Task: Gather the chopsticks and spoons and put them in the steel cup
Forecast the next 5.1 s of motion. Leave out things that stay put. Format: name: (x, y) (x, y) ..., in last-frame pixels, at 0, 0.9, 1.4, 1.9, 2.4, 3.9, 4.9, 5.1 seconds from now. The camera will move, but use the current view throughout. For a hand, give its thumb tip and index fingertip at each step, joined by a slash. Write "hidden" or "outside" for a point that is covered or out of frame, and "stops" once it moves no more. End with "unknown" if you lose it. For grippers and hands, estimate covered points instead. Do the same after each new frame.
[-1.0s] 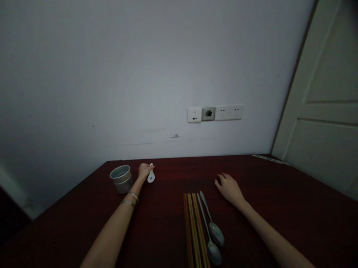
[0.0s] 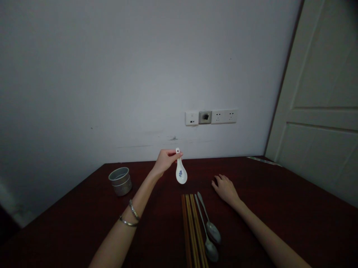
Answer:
white ceramic soup spoon: (181, 170) (192, 181) (198, 183) (213, 201) (213, 204) (213, 207) stops
left hand: (183, 153)/(183, 158) (195, 162)/(195, 165) (196, 164)/(197, 164) (176, 166)/(178, 170) (175, 169)/(176, 173) (176, 171)/(177, 175) stops
right hand: (213, 182)/(215, 178) (192, 173)/(191, 174) (197, 175)/(196, 178) (209, 192)/(211, 196) (210, 195)/(212, 201) (210, 201)/(211, 203) (220, 186)/(220, 187) (226, 188)/(227, 182)

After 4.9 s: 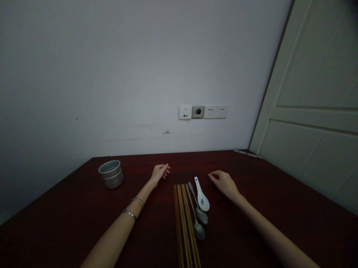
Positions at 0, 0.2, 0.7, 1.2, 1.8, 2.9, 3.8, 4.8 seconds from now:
steel cup: (111, 174) (111, 174) (111, 174) (111, 174) (110, 176) (172, 162) (182, 164) (182, 166)
left hand: (169, 164)/(170, 169) (169, 164)/(170, 169) (166, 153)/(167, 152) (116, 151)/(111, 144) (114, 175)/(99, 162) (175, 160)/(163, 148) (186, 166)/(174, 151) (171, 184)/(171, 184)
right hand: (209, 176)/(209, 178) (214, 178)/(215, 173) stops

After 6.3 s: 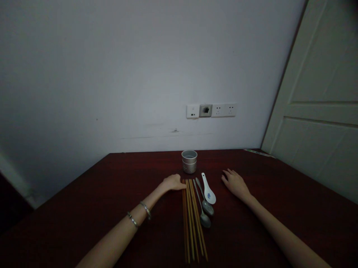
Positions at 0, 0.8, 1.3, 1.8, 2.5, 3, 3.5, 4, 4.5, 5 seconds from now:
pair of reddish-brown chopsticks: (186, 214) (185, 215) (184, 215) (183, 214) (187, 180) (192, 174) (192, 169) (193, 169) (192, 169) (188, 162)
left hand: (185, 187)/(179, 189) (186, 188)/(181, 187) (186, 189)/(181, 187) (185, 187)/(180, 190) (185, 149)/(181, 155) (189, 145)/(186, 150) (191, 141)/(190, 142) (192, 142)/(190, 143) stops
right hand: (223, 176)/(223, 171) (223, 176)/(223, 171) (222, 176)/(223, 171) (222, 176)/(223, 171) (201, 157)/(197, 158) (188, 156)/(184, 160) (189, 153)/(186, 156) (189, 155)/(187, 157) (190, 155)/(187, 158) (197, 150)/(193, 145)

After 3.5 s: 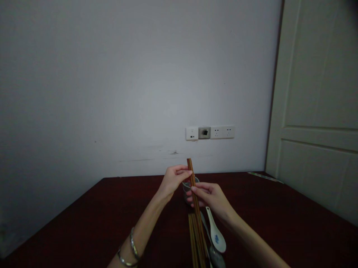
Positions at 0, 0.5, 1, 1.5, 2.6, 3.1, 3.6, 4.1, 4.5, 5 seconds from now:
pair of reddish-brown chopsticks: (196, 206) (197, 206) (196, 206) (191, 199) (195, 206) (188, 206) (188, 207) (187, 203) (193, 165) (190, 162)
left hand: (193, 172)/(192, 171) (195, 173)/(192, 172) (195, 174)/(192, 173) (195, 177)/(192, 174) (199, 184)/(198, 181) (191, 179)/(187, 175) (191, 179)/(187, 174) (189, 175)/(186, 170) (173, 170)/(173, 172) (173, 185)/(174, 191)
right hand: (192, 187)/(188, 188) (192, 189)/(190, 189) (193, 189)/(189, 190) (200, 185)/(195, 177) (196, 171)/(192, 170) (195, 194)/(190, 190) (187, 195)/(187, 192) (186, 190)/(187, 188) (193, 156)/(194, 156) (188, 156)/(191, 155)

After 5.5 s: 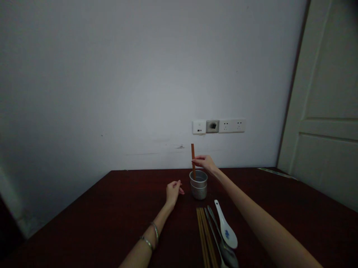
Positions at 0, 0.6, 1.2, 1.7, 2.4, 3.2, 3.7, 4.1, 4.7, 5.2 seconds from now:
pair of light bamboo chopsticks: (202, 243) (202, 243) (202, 243) (202, 243) (202, 243) (202, 243) (206, 259) (204, 258) stops
left hand: (180, 180)/(182, 185) (181, 180)/(182, 186) (181, 180)/(182, 186) (181, 181)/(182, 186) (181, 182)/(183, 187) (200, 224)/(195, 227) (202, 223)/(198, 227) (202, 222)/(197, 226) (202, 220)/(196, 216) (201, 219)/(196, 215)
right hand: (192, 160)/(194, 160) (193, 164)/(194, 162) (193, 166)/(195, 162) (207, 165)/(206, 164) (237, 203)/(236, 196) unknown

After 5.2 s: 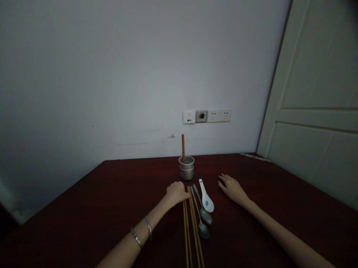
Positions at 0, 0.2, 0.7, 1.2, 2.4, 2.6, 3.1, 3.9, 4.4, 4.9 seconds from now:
pair of light bamboo chopsticks: (187, 224) (185, 224) (185, 223) (180, 214) (191, 175) stops
left hand: (186, 195)/(183, 193) (187, 196)/(183, 193) (186, 196)/(182, 193) (184, 183)/(180, 184) (190, 149)/(189, 150) (191, 147)/(191, 145) (193, 149)/(193, 150) stops
right hand: (219, 182)/(218, 177) (219, 182)/(218, 177) (219, 182)/(218, 177) (219, 180)/(219, 175) (188, 161)/(184, 165) (189, 162)/(184, 163) (188, 166)/(182, 166) (190, 143)/(187, 134) (191, 145)/(187, 136) (190, 147)/(187, 138)

